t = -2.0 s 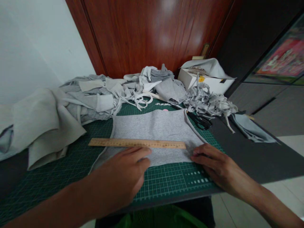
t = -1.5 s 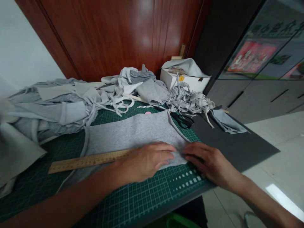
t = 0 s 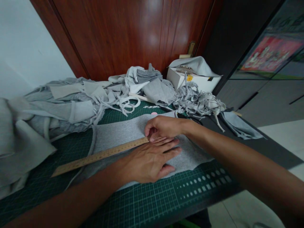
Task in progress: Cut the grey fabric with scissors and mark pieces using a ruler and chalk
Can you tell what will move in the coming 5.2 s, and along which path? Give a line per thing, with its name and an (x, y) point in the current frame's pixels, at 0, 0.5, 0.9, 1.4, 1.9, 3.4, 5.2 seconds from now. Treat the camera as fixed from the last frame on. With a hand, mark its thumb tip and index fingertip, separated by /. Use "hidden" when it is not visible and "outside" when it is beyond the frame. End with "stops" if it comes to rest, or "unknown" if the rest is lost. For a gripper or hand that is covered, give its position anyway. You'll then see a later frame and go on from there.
wooden ruler: (115, 150) (147, 171) (156, 174) (152, 170) (144, 154) (161, 160) (153, 167)
left hand: (174, 171)/(181, 151) (174, 167)/(182, 149) (166, 155)/(175, 152) (163, 179)/(168, 160) unknown
right hand: (150, 141)/(148, 139) (172, 147)/(168, 143) (187, 155)/(184, 155) (186, 161)/(185, 152) (186, 150)/(186, 151) (209, 163)/(196, 145) (206, 163)/(196, 150)

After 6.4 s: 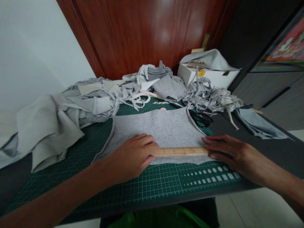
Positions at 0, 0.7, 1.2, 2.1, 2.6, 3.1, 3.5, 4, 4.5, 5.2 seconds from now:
wooden ruler: (161, 152) (161, 151) (161, 150) (164, 149) (163, 150) (162, 150) (162, 151) (162, 151) (168, 147) (167, 154)
left hand: (154, 157)/(155, 158) (203, 160)/(204, 157) (188, 158)/(194, 154) (142, 162)/(155, 163) (114, 165)/(128, 164) (93, 170)/(110, 172) (85, 170)/(100, 171) (137, 154)/(142, 150) (159, 150)/(167, 149) (152, 161)/(163, 163)

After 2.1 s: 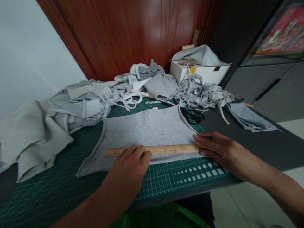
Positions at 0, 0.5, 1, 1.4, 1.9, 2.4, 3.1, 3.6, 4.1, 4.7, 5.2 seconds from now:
wooden ruler: (154, 150) (154, 151) (154, 151) (154, 151) (152, 151) (159, 147) (157, 154) stops
left hand: (132, 164)/(146, 164) (103, 169)/(119, 167) (81, 176)/(101, 177) (73, 176)/(91, 176) (124, 157)/(131, 153) (150, 150)/(158, 150) (141, 163)/(152, 164) (123, 171)/(129, 171) (135, 162)/(142, 165) (134, 162)/(144, 164) (135, 163)/(142, 167)

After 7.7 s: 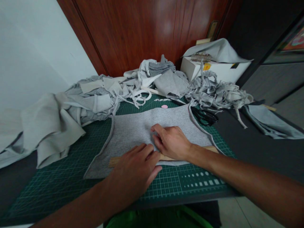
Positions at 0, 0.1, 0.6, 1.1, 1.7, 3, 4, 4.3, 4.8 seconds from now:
wooden ruler: (162, 157) (162, 156) (160, 157) (155, 155) (151, 158) (148, 159) (159, 156) stops
left hand: (156, 166)/(155, 165) (153, 164)/(155, 166) (142, 162)/(147, 164) (136, 165)/(137, 166) (123, 170)/(133, 166) (113, 179)/(124, 183) (151, 161)/(147, 170) (149, 160)/(150, 169) (152, 159)/(155, 168)
right hand: (155, 137)/(151, 131) (154, 138)/(151, 132) (150, 180)/(159, 162) (150, 165)/(158, 162) (149, 175)/(158, 163) (150, 167)/(152, 161) (166, 124)/(171, 126) (213, 110)/(214, 114) (178, 174)/(178, 164)

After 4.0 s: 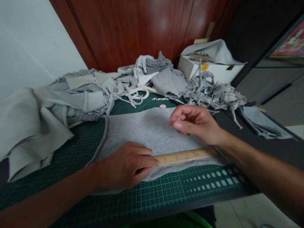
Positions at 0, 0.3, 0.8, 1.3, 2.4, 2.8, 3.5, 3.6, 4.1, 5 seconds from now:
left hand: (152, 166)/(147, 176) (150, 165)/(151, 175) (153, 164)/(157, 173) (154, 165)/(154, 173) (154, 167)/(156, 172) (158, 179)/(156, 170) (158, 167)/(155, 173) (158, 167)/(155, 174) (158, 172)/(159, 175) (160, 160)/(160, 168)
right hand: (172, 127)/(175, 128) (223, 113)/(222, 116) (183, 180)/(181, 168) (164, 176)/(163, 176) (172, 165)/(170, 165) (174, 170)/(165, 166) (181, 166)/(178, 168) (188, 167)/(180, 169) (208, 178)/(189, 170) (198, 164)/(202, 168)

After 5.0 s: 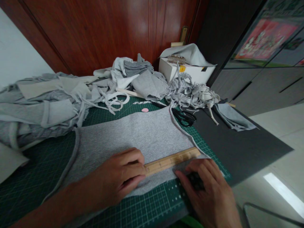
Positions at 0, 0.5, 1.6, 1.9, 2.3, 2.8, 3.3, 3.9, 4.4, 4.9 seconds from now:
wooden ruler: (148, 168) (150, 170) (149, 172) (149, 174) (149, 175) (150, 174) (150, 170) (150, 176) (152, 181) (152, 187)
left hand: (142, 173)/(143, 182) (143, 178)/(148, 186) (141, 178)/(146, 188) (140, 184)/(145, 194) (141, 182)/(145, 192) (140, 183)/(145, 193) (141, 180)/(155, 181) (146, 189)/(168, 181) (139, 197)/(167, 187) (147, 202)/(163, 191)
right hand: (182, 169)/(186, 173) (182, 170)/(200, 154) (202, 164)/(204, 154) (202, 164)/(203, 155) (204, 157)/(199, 156) (148, 146)/(144, 138) (127, 151)/(115, 132) (132, 150)/(118, 131) unknown

